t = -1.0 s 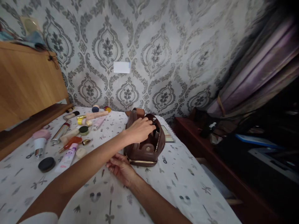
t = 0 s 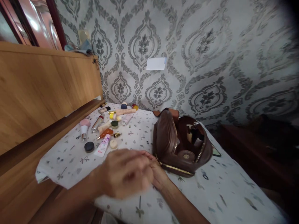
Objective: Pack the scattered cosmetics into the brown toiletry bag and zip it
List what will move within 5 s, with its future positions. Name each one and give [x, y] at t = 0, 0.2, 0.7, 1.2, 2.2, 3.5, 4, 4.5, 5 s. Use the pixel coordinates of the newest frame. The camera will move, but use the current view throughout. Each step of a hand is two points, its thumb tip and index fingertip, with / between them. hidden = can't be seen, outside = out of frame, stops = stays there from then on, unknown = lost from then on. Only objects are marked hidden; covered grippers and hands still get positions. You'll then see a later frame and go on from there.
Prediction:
gold makeup brush: [116, 135] [116, 135] [116, 135] [122, 137] [136, 141] [169, 119] [193, 130] [194, 135] [194, 140]
left hand: [136, 173]/[137, 179] [111, 132]/[116, 132] [108, 141]/[107, 138] unknown
right hand: [140, 156]/[139, 153] [140, 155]/[138, 153] [140, 156]/[138, 153] [140, 156]/[138, 153] [145, 152]/[140, 156] [148, 152]/[144, 158] [146, 154]/[143, 156] stops

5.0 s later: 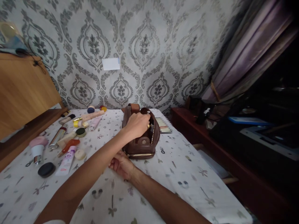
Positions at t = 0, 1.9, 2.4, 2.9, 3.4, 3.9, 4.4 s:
white bottle with silver pump: [37, 153] [37, 153] [37, 153] [37, 153] [36, 153] [35, 153] [49, 145]
left hand: [146, 121]/[147, 122] [113, 145]/[115, 145] [113, 146]/[115, 144] [111, 143]/[115, 143] [56, 133]/[61, 131] [37, 158]/[32, 155] [40, 144]/[41, 144]

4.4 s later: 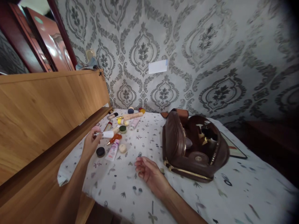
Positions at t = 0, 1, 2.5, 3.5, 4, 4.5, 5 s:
white bottle with silver pump: [105, 134] [142, 149] [153, 163] [218, 139] [223, 139] [219, 135] [224, 131]
left hand: [102, 133]/[101, 133] [144, 147]/[142, 147] [153, 169]/[154, 161] [196, 176]/[199, 161] [188, 177]/[198, 166] stops
right hand: [143, 157]/[138, 160] [145, 158]/[144, 152] [153, 163]/[147, 157] [232, 135]/[230, 126] [230, 123]/[244, 128] [228, 123]/[227, 120] [231, 127]/[234, 119]

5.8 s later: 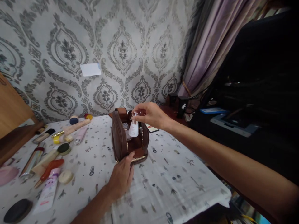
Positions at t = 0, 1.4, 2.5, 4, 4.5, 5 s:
white bottle with silver pump: [134, 127] [131, 140] [129, 136] hidden [132, 134] [133, 140]
left hand: [132, 166]/[135, 153] [131, 166]/[135, 152] [130, 166]/[134, 152] [127, 138]/[130, 133] [131, 142]/[133, 139] [135, 144]/[132, 141]
right hand: [132, 118]/[133, 117] [130, 133]/[130, 132] [133, 134]/[130, 130] [133, 138]/[131, 133] [138, 129]/[136, 130] [139, 128]/[137, 129]

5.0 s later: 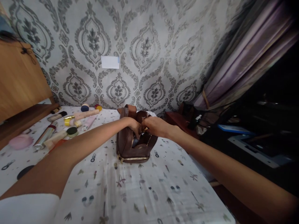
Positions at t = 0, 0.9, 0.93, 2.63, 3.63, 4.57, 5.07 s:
left hand: [139, 143]/[137, 139] [138, 139]/[141, 137] [138, 139]/[141, 137] [139, 140]/[141, 136] [137, 139]/[139, 135] [136, 139]/[138, 134] [138, 130]/[139, 127]

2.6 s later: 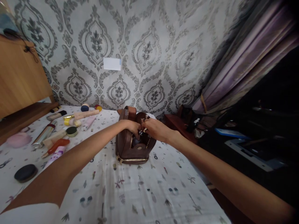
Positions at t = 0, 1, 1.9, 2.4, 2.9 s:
left hand: [139, 141]/[140, 137] [137, 140]/[138, 136] [135, 140]/[137, 135] [138, 131]/[138, 128] [111, 133]/[113, 135]
right hand: [147, 129]/[144, 130] [145, 126]/[143, 128] [151, 135]/[147, 135] [152, 138]/[148, 141] [116, 172]/[117, 181]

